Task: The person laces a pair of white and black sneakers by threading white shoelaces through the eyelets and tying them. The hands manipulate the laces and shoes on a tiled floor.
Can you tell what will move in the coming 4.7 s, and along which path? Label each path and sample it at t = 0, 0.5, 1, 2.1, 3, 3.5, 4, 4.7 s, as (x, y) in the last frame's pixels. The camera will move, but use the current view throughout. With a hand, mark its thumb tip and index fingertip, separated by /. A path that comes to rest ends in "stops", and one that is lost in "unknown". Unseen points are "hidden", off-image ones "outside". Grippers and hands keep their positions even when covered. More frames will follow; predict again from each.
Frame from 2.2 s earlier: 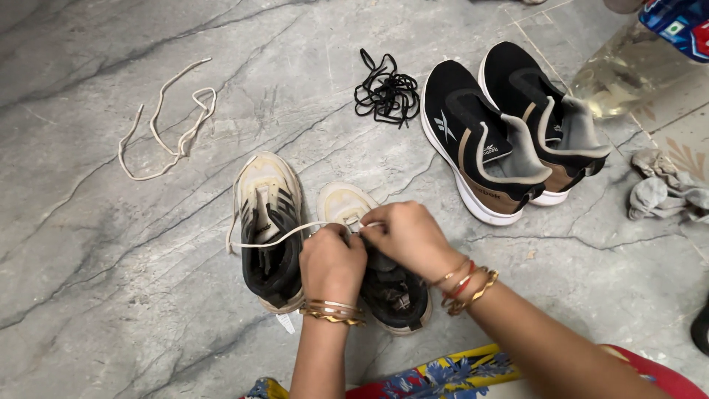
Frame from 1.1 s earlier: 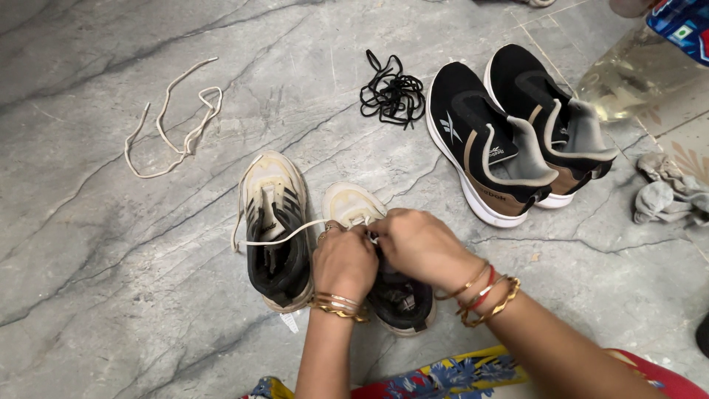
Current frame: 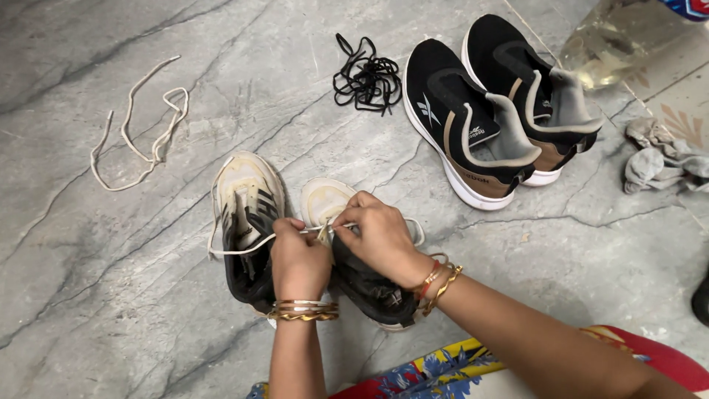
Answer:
white and black sneaker: (354, 255) (356, 257) (358, 255) (354, 256) (365, 214) (365, 221) (373, 204) (366, 218)
white shoelace: (327, 227) (325, 228) (332, 229) (327, 231) (338, 185) (336, 196) (351, 178) (340, 201)
left hand: (311, 238)/(298, 228) (313, 238)/(301, 229) (324, 237)/(324, 231) (301, 237)/(302, 238) (299, 268)/(296, 263) (332, 216)/(328, 208) (331, 296)/(330, 293) (335, 246)/(340, 246)
right hand: (339, 230)/(337, 226) (337, 234)/(336, 229) (341, 231)/(339, 223) (370, 232)/(392, 226) (390, 191)/(396, 188) (384, 201)/(387, 196) (401, 177)/(404, 173) (390, 189)/(393, 183)

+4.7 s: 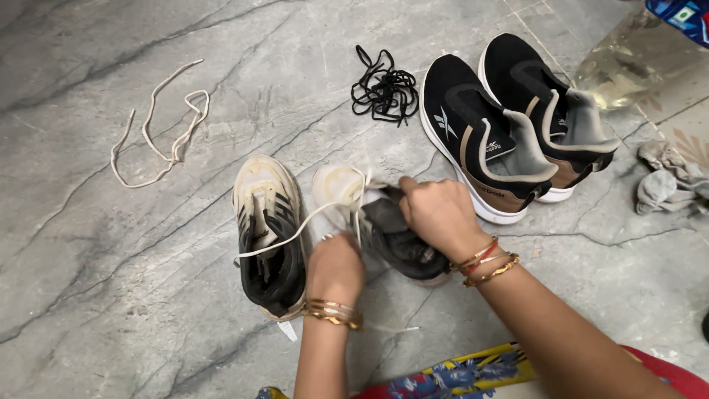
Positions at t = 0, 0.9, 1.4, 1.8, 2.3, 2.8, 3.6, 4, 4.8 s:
white and black sneaker: (381, 224) (365, 218) (381, 216) (386, 220) (372, 221) (378, 222) stops
white shoelace: (356, 206) (346, 194) (357, 190) (361, 201) (357, 202) (357, 204) (361, 201) (356, 199) (370, 192)
left hand: (349, 250)/(353, 250) (338, 214)/(335, 213) (343, 232)/(342, 231) (347, 257)/(350, 250) (357, 223)/(354, 221) (352, 237)/(358, 231) (356, 216)/(322, 207) (325, 196)/(325, 183) (359, 217)/(366, 212)
right hand: (406, 196)/(409, 191) (395, 203)/(394, 190) (410, 191)/(410, 181) (411, 193)/(407, 179) (371, 216)/(367, 193) (371, 223)/(361, 212) (391, 192)/(388, 185) (388, 191)/(383, 184) (415, 156)/(408, 168)

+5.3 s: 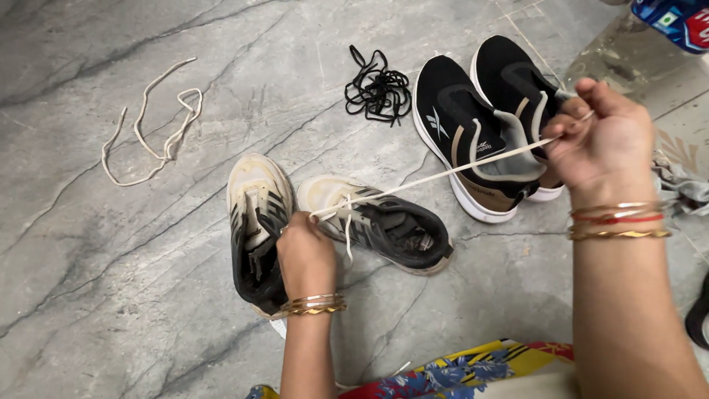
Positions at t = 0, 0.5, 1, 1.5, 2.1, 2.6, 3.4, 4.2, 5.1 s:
white and black sneaker: (374, 224) (374, 224) (369, 228) (376, 239) (372, 251) (373, 253) stops
white shoelace: (371, 197) (345, 205) (342, 217) (352, 212) (353, 219) (357, 225) (368, 215) (363, 226) (364, 231)
left hand: (310, 220)/(312, 218) (374, 219)/(383, 200) (246, 213)/(267, 220) (359, 220)/(362, 222) (348, 225)/(350, 227) (346, 230)/(343, 228) (365, 230)/(349, 222) (364, 234)/(354, 226) (366, 237)/(362, 225)
right hand: (601, 76)/(579, 80) (372, 185)/(338, 178) (372, 212)/(368, 193) (381, 201)/(379, 201) (376, 210)/(372, 209) (369, 220)/(365, 215) (479, 132)/(474, 132) (374, 220)/(372, 216) (373, 226)/(373, 223)

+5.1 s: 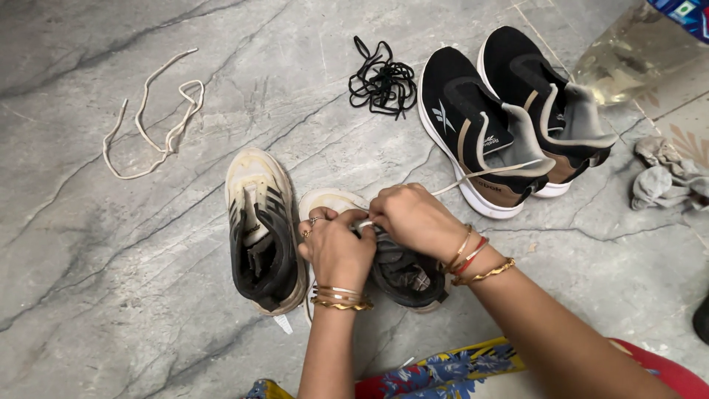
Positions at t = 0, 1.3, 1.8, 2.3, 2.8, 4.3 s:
white and black sneaker: (374, 249) (356, 228) (357, 228) (359, 228) (360, 229) (371, 233)
white shoelace: (367, 223) (383, 179) (384, 186) (361, 196) (350, 203) (357, 204)
left hand: (369, 230)/(364, 217) (342, 221)/(332, 204) (345, 213)/(333, 207) (334, 208)/(328, 205) (324, 209)/(322, 205) (353, 216)/(345, 206)
right hand: (376, 218)/(376, 215) (614, 65)/(604, 50) (642, 55)/(625, 61) (438, 144)/(424, 125) (364, 209)/(360, 201) (358, 212)/(360, 206)

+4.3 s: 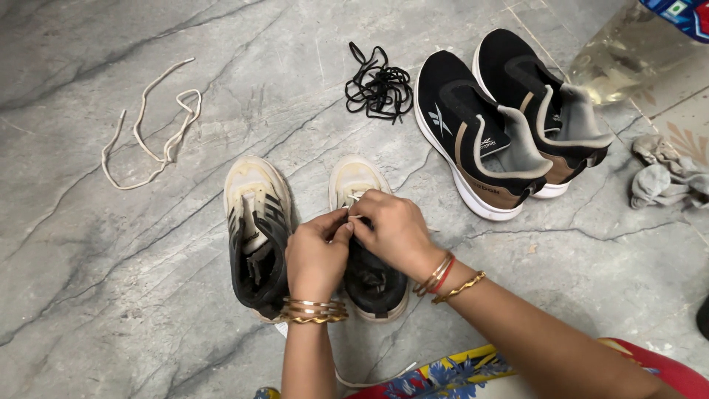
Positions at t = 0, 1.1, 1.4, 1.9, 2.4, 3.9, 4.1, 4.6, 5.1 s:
white and black sneaker: (367, 239) (367, 239) (384, 234) (380, 235) (379, 225) (378, 224) (377, 227) stops
left hand: (349, 222)/(341, 212) (269, 213)/(272, 206) (169, 267)/(159, 269) (345, 222)/(345, 221) (301, 241)/(299, 240) (346, 239)/(347, 239) (349, 237)/(347, 238) (338, 244)/(343, 239) (342, 252)/(330, 247)
right hand: (354, 218)/(356, 212) (384, 225)/(367, 228) (397, 213)/(385, 217) (388, 220)/(396, 210) (390, 216)/(404, 205) (373, 210)/(371, 190) (363, 210)/(356, 204) (366, 215)/(365, 206) (366, 215)/(362, 202)

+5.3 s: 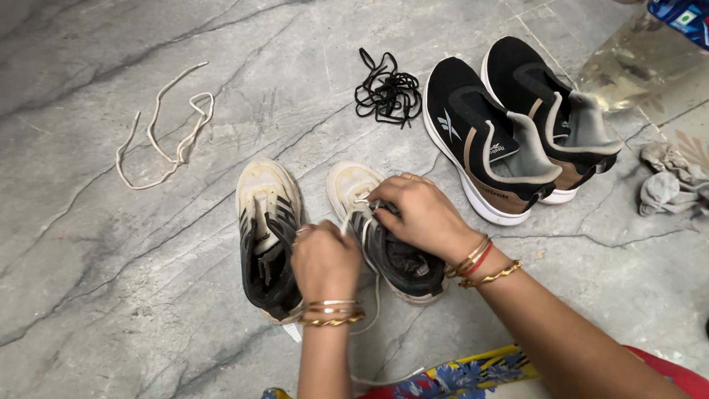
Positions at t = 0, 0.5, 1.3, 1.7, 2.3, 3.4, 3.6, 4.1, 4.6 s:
white and black sneaker: (383, 232) (392, 230) (392, 230) (392, 230) (390, 240) (381, 247) stops
white shoelace: (353, 216) (346, 215) (353, 210) (369, 201) (366, 210) stops
left hand: (345, 237)/(335, 240) (313, 214)/(311, 172) (307, 212)/(256, 215) (362, 204)/(368, 198) (374, 217)/(372, 216) (368, 219)/(362, 225) (365, 219)/(361, 224) (365, 227)/(363, 221) (367, 224)/(362, 226)
right hand: (378, 212)/(375, 198) (348, 234)/(336, 245) (392, 192)/(376, 194) (385, 196)/(372, 194) (395, 212)/(393, 203) (393, 213)/(389, 214) (385, 221)/(383, 215) (385, 220)/(377, 210) (386, 214)/(381, 209)

